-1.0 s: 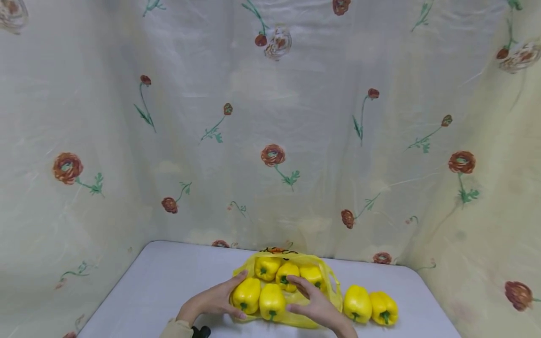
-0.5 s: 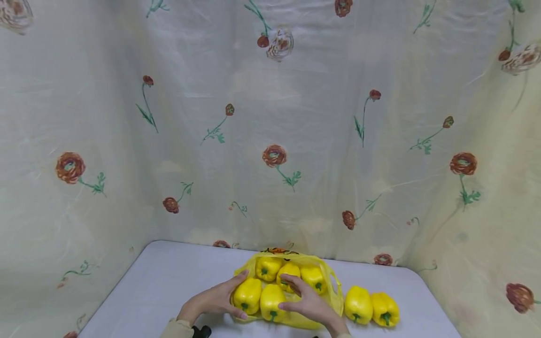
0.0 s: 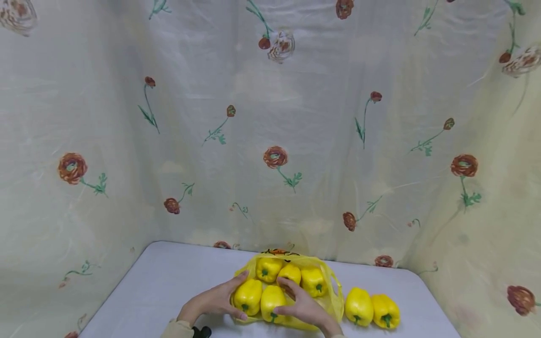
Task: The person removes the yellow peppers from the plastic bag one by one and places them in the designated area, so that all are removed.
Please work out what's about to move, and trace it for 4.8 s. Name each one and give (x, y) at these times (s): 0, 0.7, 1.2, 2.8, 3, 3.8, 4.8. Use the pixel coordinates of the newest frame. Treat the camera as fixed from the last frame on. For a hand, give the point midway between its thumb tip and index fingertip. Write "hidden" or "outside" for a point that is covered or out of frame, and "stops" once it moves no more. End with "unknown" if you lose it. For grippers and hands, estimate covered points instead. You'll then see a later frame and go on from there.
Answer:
yellow bell pepper: (273, 303) (275, 305) (275, 306) (295, 289) (301, 285) (322, 278) (364, 278)
right hand: (281, 282) (278, 289) (279, 290) (297, 274) (303, 271) (323, 264) (367, 264)

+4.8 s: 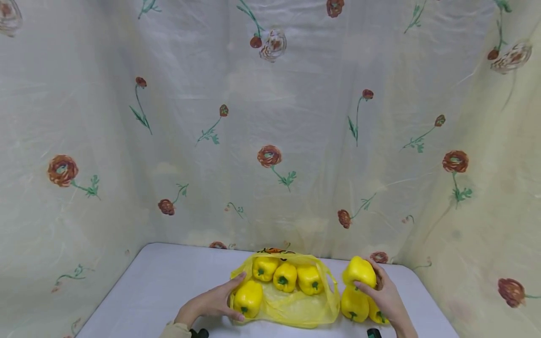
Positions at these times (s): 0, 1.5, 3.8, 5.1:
yellow bell pepper: (359, 275) (405, 294) (412, 317) (411, 317)
right hand: (362, 261) (406, 278) (414, 305) (420, 295)

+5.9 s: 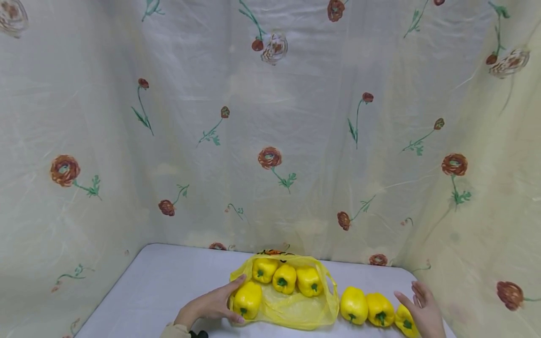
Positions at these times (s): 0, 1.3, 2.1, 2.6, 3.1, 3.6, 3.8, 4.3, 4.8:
yellow plastic bag: hidden hidden hidden hidden hidden (278, 313) (314, 306) (306, 306) hidden
right hand: (405, 276) (330, 260) (301, 267) (289, 272) (283, 273) (270, 274) (266, 277) (259, 283) (256, 288)

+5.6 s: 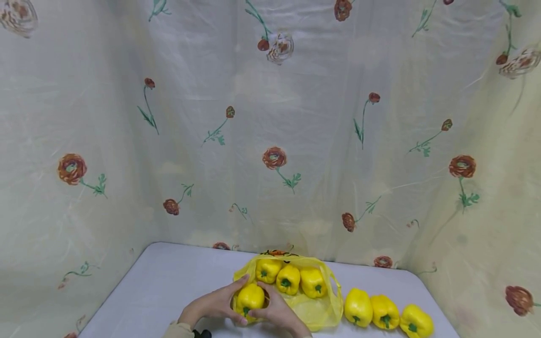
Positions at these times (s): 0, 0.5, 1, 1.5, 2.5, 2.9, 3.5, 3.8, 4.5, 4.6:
yellow bell pepper: (252, 300) (253, 300) (262, 297) (274, 301) (299, 316) (316, 320) (331, 326) (334, 326) (347, 327) (350, 327)
yellow plastic bag: hidden hidden (315, 306) (321, 307) hidden hidden (289, 305) hidden hidden hidden

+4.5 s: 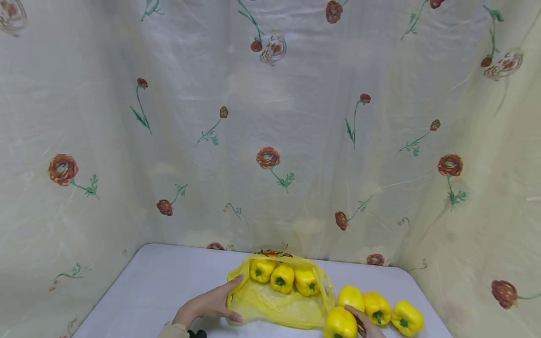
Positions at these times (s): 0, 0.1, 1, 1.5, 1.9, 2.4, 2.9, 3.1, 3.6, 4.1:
yellow bell pepper: (341, 324) (343, 324) (354, 323) stops
right hand: (344, 308) (346, 308) (357, 308) (356, 309) (358, 309) (358, 309) (357, 304) (355, 305) (353, 301) (343, 291)

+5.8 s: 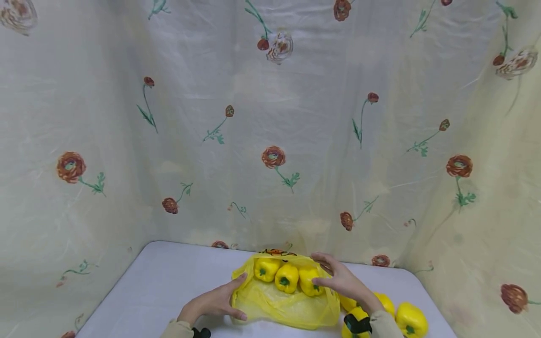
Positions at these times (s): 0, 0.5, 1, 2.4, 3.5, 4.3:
right hand: (314, 259) (309, 258) (308, 259) (312, 272) stops

